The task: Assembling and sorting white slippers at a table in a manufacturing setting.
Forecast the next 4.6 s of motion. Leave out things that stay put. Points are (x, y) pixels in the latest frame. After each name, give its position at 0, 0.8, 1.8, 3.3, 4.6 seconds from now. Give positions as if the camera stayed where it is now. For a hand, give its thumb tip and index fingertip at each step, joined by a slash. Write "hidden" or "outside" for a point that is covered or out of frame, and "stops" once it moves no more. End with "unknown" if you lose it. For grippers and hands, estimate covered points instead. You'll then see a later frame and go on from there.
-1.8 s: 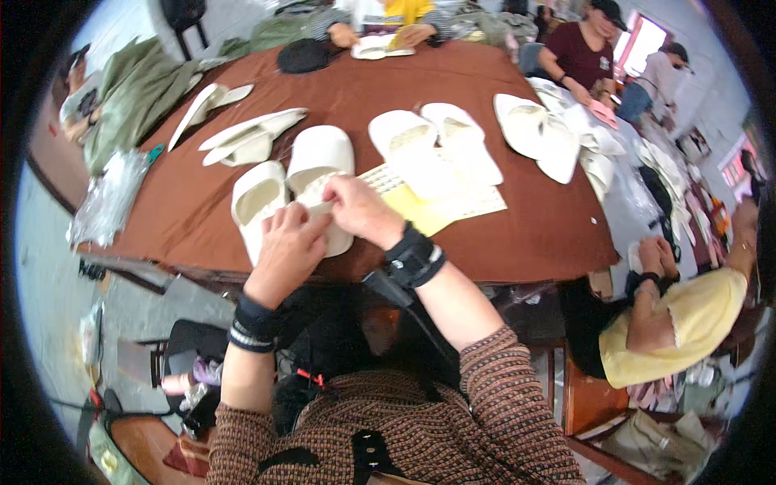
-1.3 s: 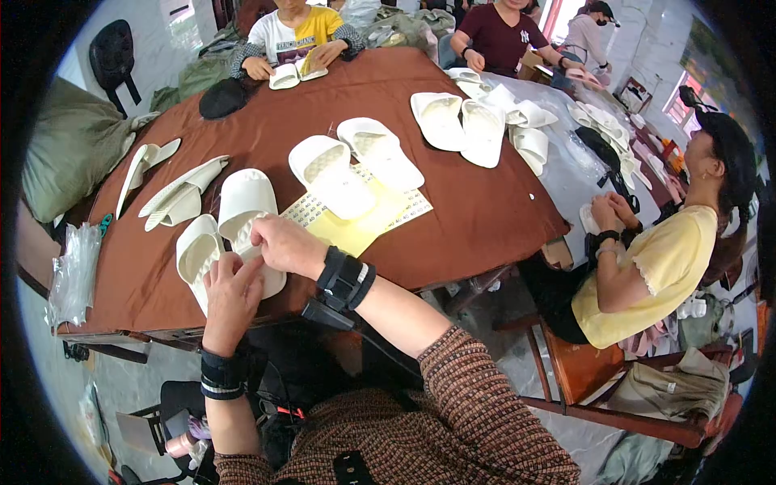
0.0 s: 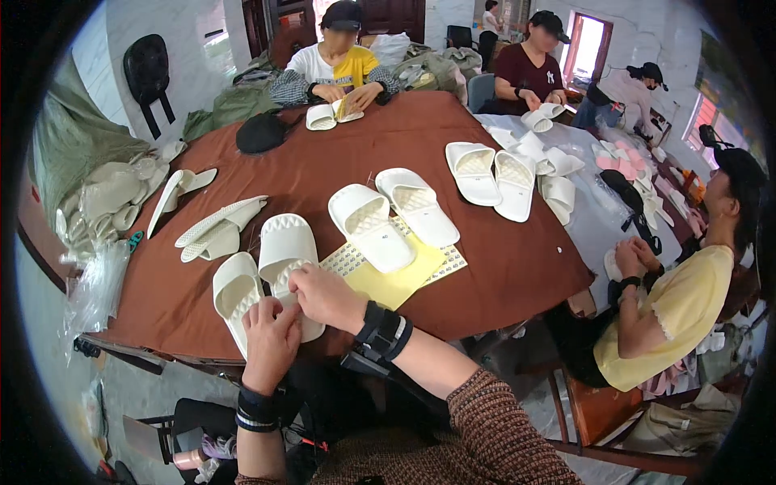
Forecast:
white slipper: (236, 295) (236, 295) (236, 295) (253, 311) (264, 301)
white slipper: (289, 264) (289, 264) (289, 264) (289, 264) (354, 251)
left hand: (294, 321)/(296, 309) (296, 330)/(296, 313) (296, 321)/(298, 306) (252, 351)/(271, 356) (257, 384)/(264, 368)
right hand: (299, 287)/(298, 285) (302, 311)/(299, 302) (316, 305)/(308, 296) (327, 218)/(323, 206) (366, 230)/(373, 217)

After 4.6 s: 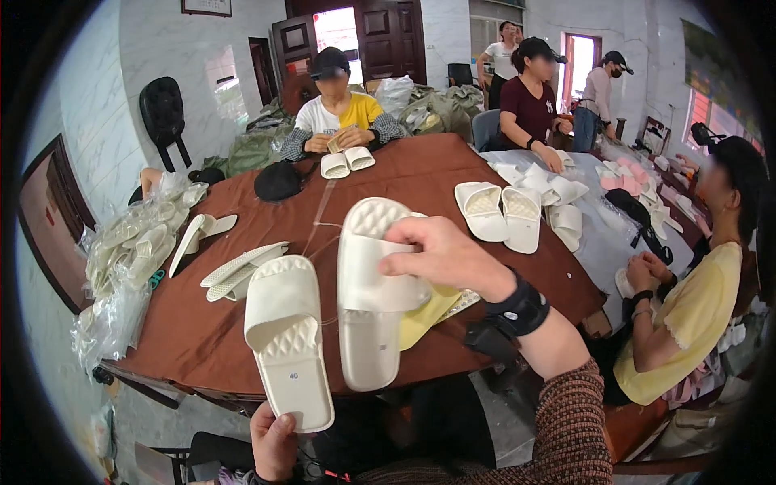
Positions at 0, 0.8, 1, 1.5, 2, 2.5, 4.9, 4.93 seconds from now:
white slipper: (289, 339) (453, 288) (536, 244) (526, 237) (520, 233) (529, 211) (505, 236) (505, 236)
white slipper: (373, 291) (542, 223) (566, 186) (542, 187) (547, 189) (567, 185) (552, 250) (552, 250)
left hand: (282, 415)/(289, 401) (371, 419)/(377, 408) (328, 423)/(333, 417) (293, 461)/(295, 465) (279, 477)/(279, 478) (280, 474)/(278, 473) (215, 311)/(210, 268) (216, 308)/(210, 266)
right hand: (384, 271)/(389, 260) (561, 224)/(567, 215) (574, 184)/(579, 181) (549, 192)/(558, 177) (550, 199)/(555, 173) (575, 187)/(581, 185) (468, 307)/(465, 300) (468, 307)/(465, 300)

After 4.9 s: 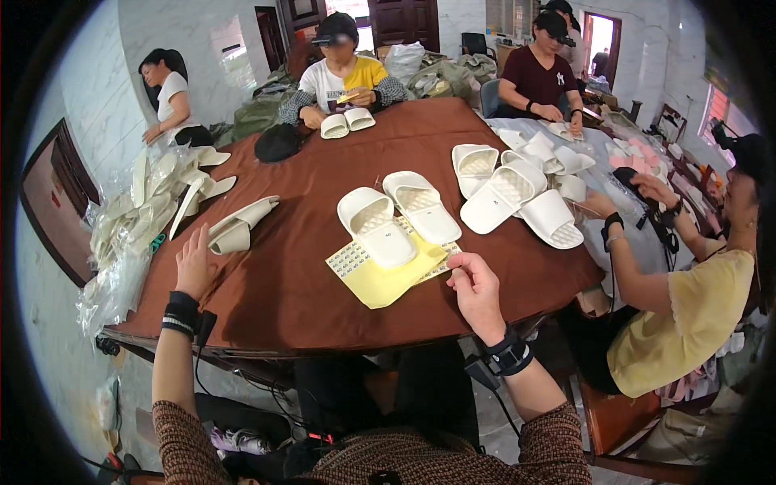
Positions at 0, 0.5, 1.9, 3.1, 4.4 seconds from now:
white slipper with size 45 sticker: (233, 236) (227, 236) (363, 350) (352, 350) (265, 297)
white slipper with size 38 sticker: (252, 215) (255, 209) (415, 305) (408, 312) (453, 322)
left hand: (209, 266)/(204, 225) (205, 243)/(202, 235) (325, 362)/(331, 346) (309, 353)/(309, 343) (216, 225)/(215, 211)
right hand: (454, 269)/(451, 261) (454, 271)/(448, 267) (460, 281)/(449, 265) (466, 284)/(435, 267) (508, 276)/(487, 266)

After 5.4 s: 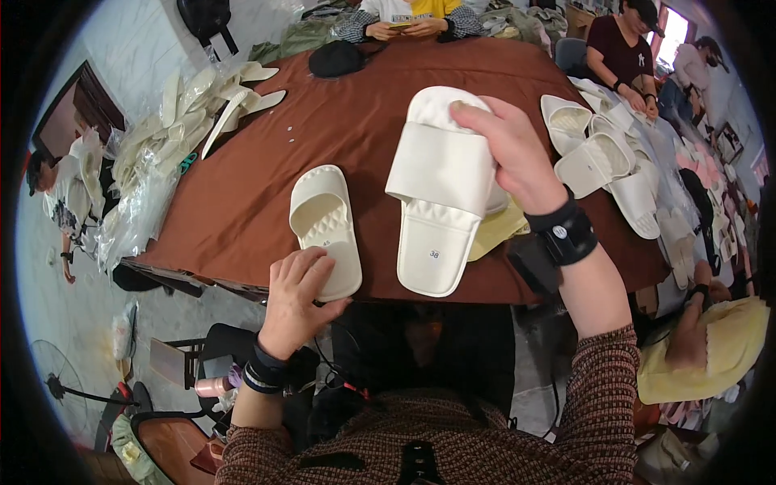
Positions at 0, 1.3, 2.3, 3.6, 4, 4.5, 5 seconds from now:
white slipper with size 45 sticker: (325, 233) (307, 228) stops
white slipper with size 38 sticker: (441, 192) (367, 205) stops
left hand: (338, 302)/(331, 262) (439, 285)/(437, 240) (443, 283)/(437, 241) (442, 283)/(436, 241) (443, 302)/(443, 276) (385, 278)/(380, 256) (389, 275)/(384, 256)
right hand: (456, 108)/(444, 111) (437, 208)/(424, 202) (435, 215)/(421, 203) (432, 215)/(418, 202) (435, 210)/(418, 197) (429, 208)/(416, 197) (393, 235)/(380, 224)

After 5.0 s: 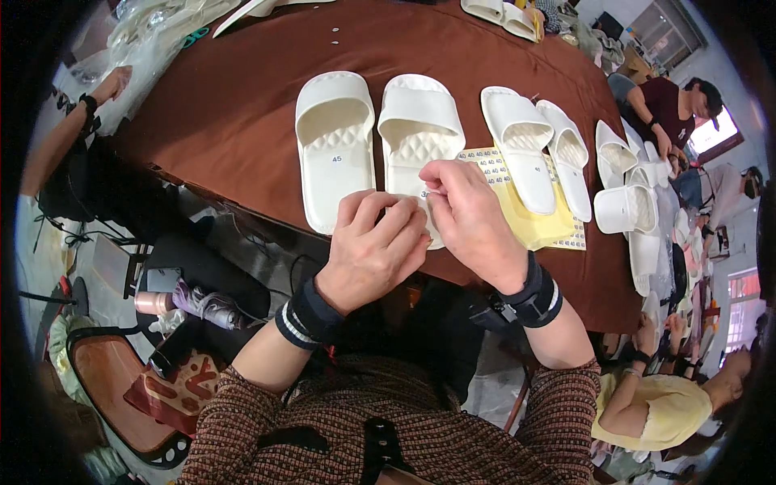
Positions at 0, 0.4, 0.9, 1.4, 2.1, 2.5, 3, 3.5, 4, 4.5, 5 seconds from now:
left hand: (414, 238)/(420, 215) (416, 239)/(419, 218) (418, 237)/(418, 219) (415, 238)/(421, 216) (416, 240)/(421, 218) (418, 238)/(422, 217) (408, 232)/(418, 209) (391, 231)/(407, 195) (417, 225)/(411, 205) (405, 220)/(408, 188) (402, 205)/(405, 186)
right hand: (437, 195)/(429, 177) (433, 186)/(431, 169) (433, 184)/(429, 169) (436, 187)/(430, 171) (415, 168)/(411, 157) (415, 172)/(406, 156) (407, 158)/(401, 144) (420, 205)/(414, 185) (498, 240)/(495, 233) (513, 238)/(508, 234) (509, 241)/(506, 236)

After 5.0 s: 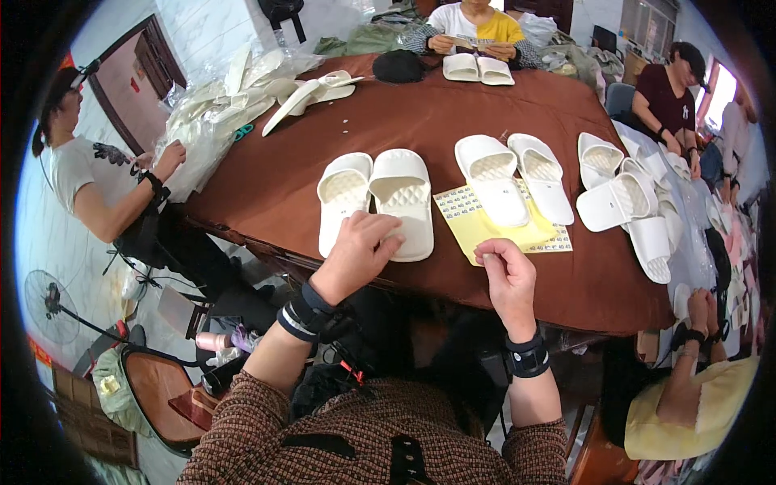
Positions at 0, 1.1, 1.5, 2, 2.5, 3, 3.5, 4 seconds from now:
white slipper with size 45 sticker: (344, 200) (344, 200) (344, 200) (344, 200) (347, 204) (371, 225) (373, 236) (362, 238)
white slipper with size 38 sticker: (401, 204) (397, 204) (406, 293) (428, 321) (467, 290) (487, 268) (458, 272) (408, 271)
left hand: (393, 237)/(393, 222) (380, 171)/(387, 159) (396, 259)/(434, 226) (400, 290)/(424, 257) (335, 183)/(342, 160) (348, 212)/(349, 183) (372, 252)/(362, 210) (355, 261)/(356, 214)
right hand: (487, 252)/(482, 248) (488, 252)/(481, 248) (498, 257)/(500, 231) (499, 311)/(491, 299) (536, 307)/(530, 295) (550, 301)/(548, 288) (502, 306)/(502, 292) (432, 309)/(425, 303)

